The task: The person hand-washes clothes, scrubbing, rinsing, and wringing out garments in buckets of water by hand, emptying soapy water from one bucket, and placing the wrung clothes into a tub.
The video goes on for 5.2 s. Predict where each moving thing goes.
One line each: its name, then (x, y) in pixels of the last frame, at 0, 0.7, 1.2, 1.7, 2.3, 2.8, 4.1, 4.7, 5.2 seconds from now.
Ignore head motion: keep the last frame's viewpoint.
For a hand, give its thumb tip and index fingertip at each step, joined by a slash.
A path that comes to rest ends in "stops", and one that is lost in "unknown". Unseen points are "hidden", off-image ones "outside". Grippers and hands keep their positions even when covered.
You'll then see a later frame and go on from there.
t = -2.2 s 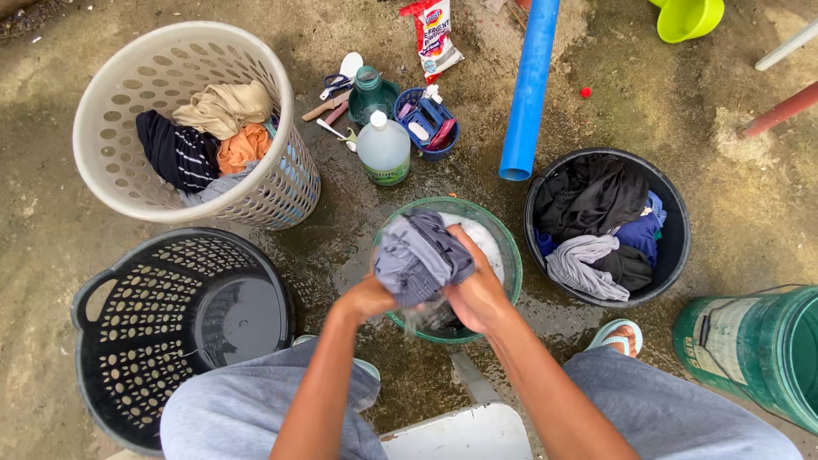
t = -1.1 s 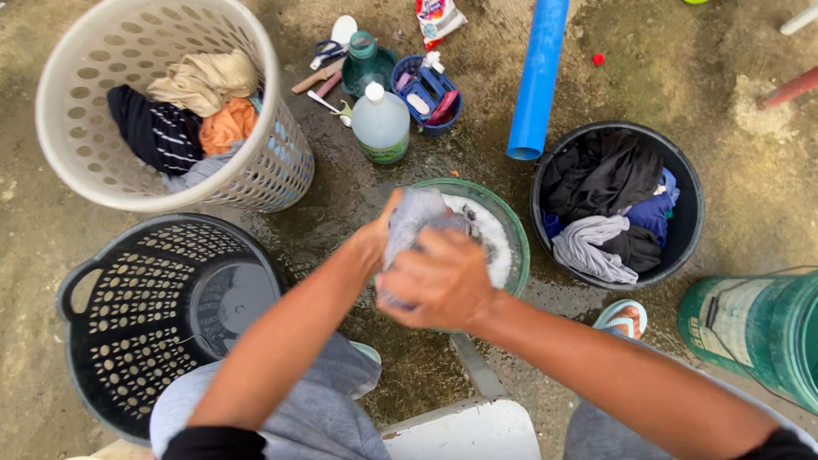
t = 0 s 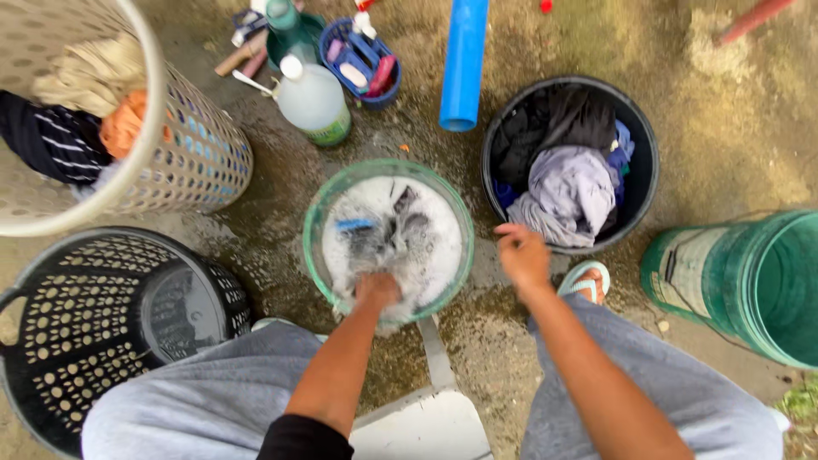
black garment with white trim: hidden (374, 255) (423, 236) (375, 256) (567, 133) (558, 135) stops
bright blue garment: (354, 225) (354, 225) (354, 225) (354, 225) (354, 225) (354, 225) (430, 245) (376, 268) (413, 301)
left hand: (388, 265)/(382, 260) (332, 232)/(355, 240) (400, 180)/(396, 185) (402, 235)/(404, 248) (516, 116)/(525, 130) (396, 278)/(388, 271) (425, 228)/(427, 212) (394, 204)/(418, 213) (451, 259)/(439, 263)
right hand: (503, 240)/(501, 228) (375, 268)/(383, 234) (499, 229)/(422, 218) (333, 322)/(334, 318) (663, 145)/(632, 161) (456, 241)/(445, 235) (476, 173)/(433, 175) (334, 325)/(353, 317) (380, 363)/(380, 358)

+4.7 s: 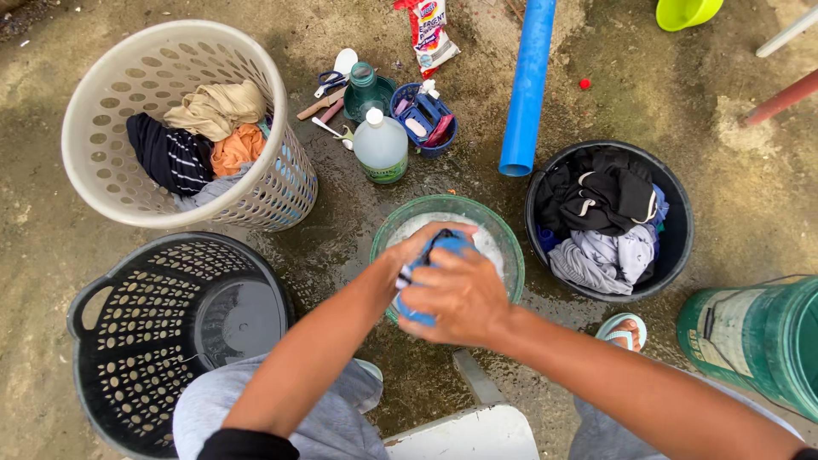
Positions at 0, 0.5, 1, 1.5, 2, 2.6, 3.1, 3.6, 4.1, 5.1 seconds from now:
bright blue garment: (429, 275) (450, 316) (525, 247) (613, 218) stops
white and purple garment: hidden hidden hidden hidden hidden (424, 265) (438, 260) (455, 250) (424, 291) (599, 183)
left hand: (449, 220)/(468, 230) (488, 281)/(475, 284) (483, 193)/(502, 220) (484, 211)/(492, 219) (446, 315)/(437, 310) (369, 201)/(379, 213) (396, 206)/(426, 210) (436, 215)/(427, 192) (456, 261)/(460, 267) (452, 273)/(449, 287)
right hand: (401, 313)/(422, 304) (423, 366)/(423, 361) (589, 229)/(571, 229) (623, 224)/(634, 219) (465, 285)/(454, 284) (472, 248)/(450, 255) (472, 238)/(434, 236) (495, 195)/(463, 201) (381, 336)/(382, 332) (481, 242)/(474, 234)

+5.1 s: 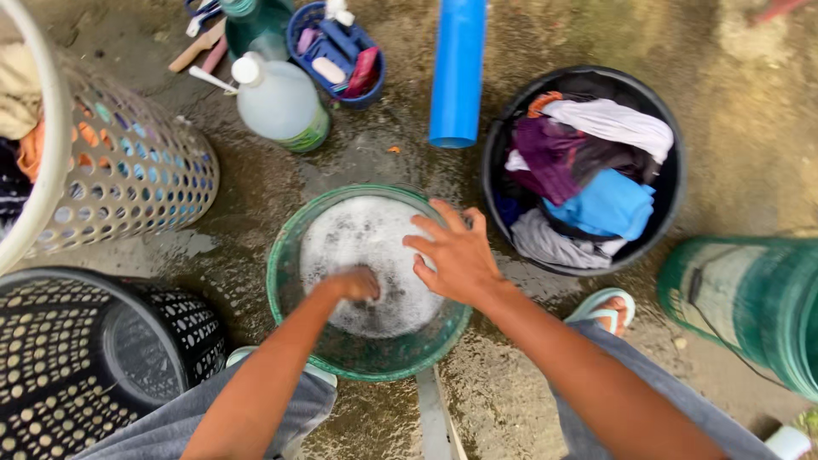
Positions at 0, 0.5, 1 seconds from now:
left hand: (399, 279)/(398, 293) (389, 275)/(387, 275) (393, 279)/(400, 265)

